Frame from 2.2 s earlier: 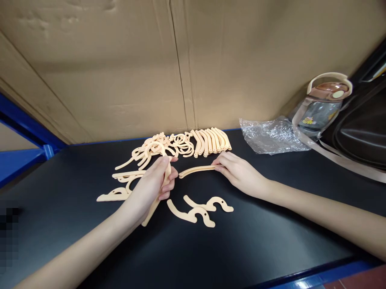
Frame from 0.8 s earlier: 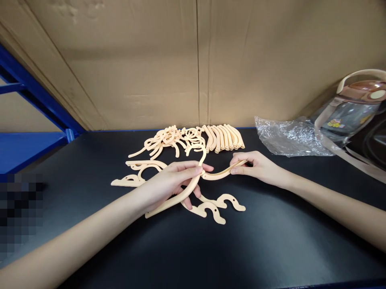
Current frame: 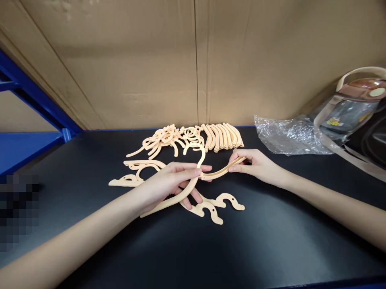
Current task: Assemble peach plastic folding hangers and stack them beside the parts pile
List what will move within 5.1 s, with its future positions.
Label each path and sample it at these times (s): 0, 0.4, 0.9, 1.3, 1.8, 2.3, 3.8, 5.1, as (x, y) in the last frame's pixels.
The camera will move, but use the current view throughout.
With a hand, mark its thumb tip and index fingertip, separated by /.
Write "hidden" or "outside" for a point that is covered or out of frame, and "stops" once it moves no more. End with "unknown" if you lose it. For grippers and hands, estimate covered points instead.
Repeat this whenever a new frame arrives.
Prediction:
peach plastic hanger body with hook: (193, 181) (196, 185) (195, 183) (196, 177) (196, 174) (197, 173) (233, 175) (233, 180)
curved peach hanger arm: (222, 172) (224, 172) (224, 174) (225, 171) (224, 169) (224, 169) (223, 152) (217, 159)
left hand: (204, 171)/(212, 169) (208, 176)/(217, 176) (208, 176)/(214, 177) (207, 173)/(210, 166) (205, 172)/(210, 167) (205, 174)/(205, 176) (202, 180)/(209, 171) (217, 212)/(223, 207)
right hand: (229, 170)/(231, 170) (230, 170)/(232, 170) (229, 171)/(232, 171) (231, 167)/(234, 170) (229, 164)/(234, 168) (229, 164)/(232, 166) (235, 159)/(228, 151) (225, 189)/(216, 186)

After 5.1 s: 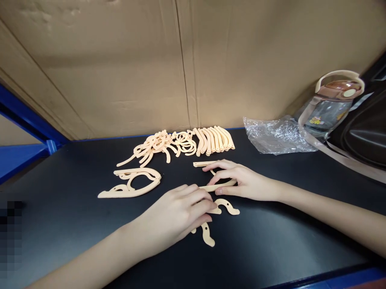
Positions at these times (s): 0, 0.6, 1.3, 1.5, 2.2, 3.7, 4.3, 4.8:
peach plastic hanger body with hook: (224, 184) (224, 184) (238, 202) (242, 203) (230, 184) (226, 188) stops
peach notched hanger end piece: (217, 206) (217, 206) (186, 188) (185, 190) (192, 188) (192, 193) stops
left hand: (210, 217)/(216, 212) (211, 220)/(212, 219) (189, 176)/(181, 187) (198, 188)/(183, 191) (196, 185)/(182, 200) (204, 203)/(185, 207) (202, 201)/(186, 206) (201, 201)/(185, 207)
right hand: (217, 194)/(208, 191) (216, 194)/(208, 190) (218, 198)/(217, 195) (236, 226)/(222, 204) (224, 199)/(226, 192) (219, 205)/(220, 195) (219, 205)/(221, 196) (220, 205)/(223, 196)

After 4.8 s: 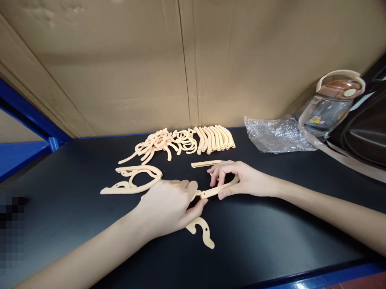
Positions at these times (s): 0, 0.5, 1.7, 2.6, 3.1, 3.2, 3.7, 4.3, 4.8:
peach plastic hanger body with hook: (227, 185) (227, 187) (225, 189) (219, 187) (203, 182) (199, 182) (186, 181) (180, 184) (178, 184)
peach notched hanger end piece: (193, 193) (194, 192) (181, 184) hidden hidden hidden hidden hidden hidden
peach notched hanger end piece: (193, 225) (193, 225) (193, 225) (193, 225) (193, 225) (193, 225) (193, 225) (193, 225) (242, 225)
left hand: (201, 198)/(185, 203) (202, 201)/(189, 206) (195, 201)/(195, 206) (203, 204)/(210, 201) (189, 175)/(191, 174) (187, 172)/(189, 172) (185, 173)/(190, 172) (185, 170)/(188, 172) (183, 171)/(187, 172)
right hand: (220, 202)/(223, 193) (220, 205)/(224, 194) (219, 196)/(212, 186) (221, 177)/(207, 172) (218, 181)/(210, 182) (221, 188)/(210, 193) (213, 197)/(201, 181) (208, 251)/(211, 225) (217, 196)/(215, 205)

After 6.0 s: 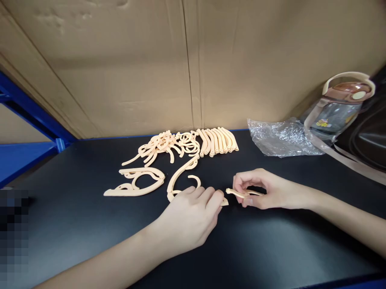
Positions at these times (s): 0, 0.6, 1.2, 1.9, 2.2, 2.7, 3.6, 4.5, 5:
peach plastic hanger body with hook: (179, 185) (180, 186) (178, 184) (180, 186) (181, 186) (182, 183) (195, 200) (229, 197) (223, 194)
peach notched hanger end piece: (247, 193) (236, 192) (234, 188) (237, 202) (238, 207) (239, 210) (233, 203) (230, 184) hidden
left hand: (215, 206)/(216, 208) (219, 203)/(220, 203) (218, 199)/(219, 191) (218, 203)/(224, 204) (219, 204)/(223, 196) (220, 206)/(220, 191) (193, 174)/(197, 172) (207, 197)/(220, 188) (216, 208)/(223, 178)
right hand: (241, 205)/(243, 201) (235, 194)/(237, 204) (237, 191)/(233, 198) (236, 210)/(237, 205) (235, 214)/(238, 205) (235, 214)/(237, 211) (234, 226)/(225, 204) (240, 179)/(233, 175) (235, 194)/(225, 174)

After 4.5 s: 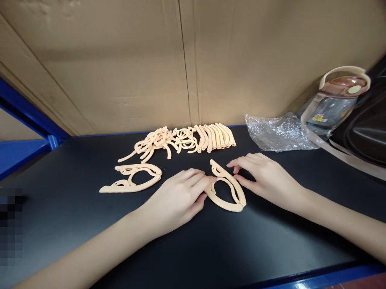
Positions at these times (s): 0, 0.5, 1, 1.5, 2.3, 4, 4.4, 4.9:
peach plastic hanger body with hook: (226, 191) (220, 188) (217, 191) (190, 199) (134, 177) (136, 179) (136, 180) (133, 174)
left hand: (204, 192)/(217, 183) (213, 202)/(220, 173) (221, 212)/(215, 165) (180, 214)/(203, 184) (128, 180)/(141, 162) (119, 187)/(142, 161) (114, 186)/(139, 158) (118, 179)/(137, 154)
right hand: (237, 174)/(230, 170) (231, 189)/(221, 169) (232, 179)/(224, 154) (233, 177)/(223, 163) (231, 179)/(222, 172) (231, 180)/(222, 175) unknown

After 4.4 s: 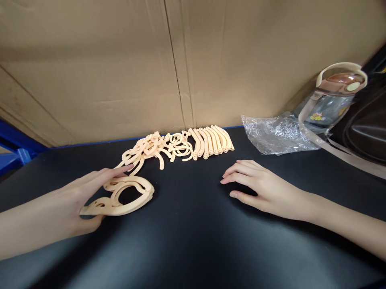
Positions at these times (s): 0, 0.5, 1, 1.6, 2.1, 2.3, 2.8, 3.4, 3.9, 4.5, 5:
peach plastic hanger body with hook: (124, 198) (119, 194) stops
peach notched hanger end piece: hidden hidden hidden (134, 151) (189, 173) (204, 203) (207, 212) stops
peach notched hanger end piece: hidden hidden hidden hidden hidden hidden hidden (146, 154) (188, 188) (203, 211) (202, 214)

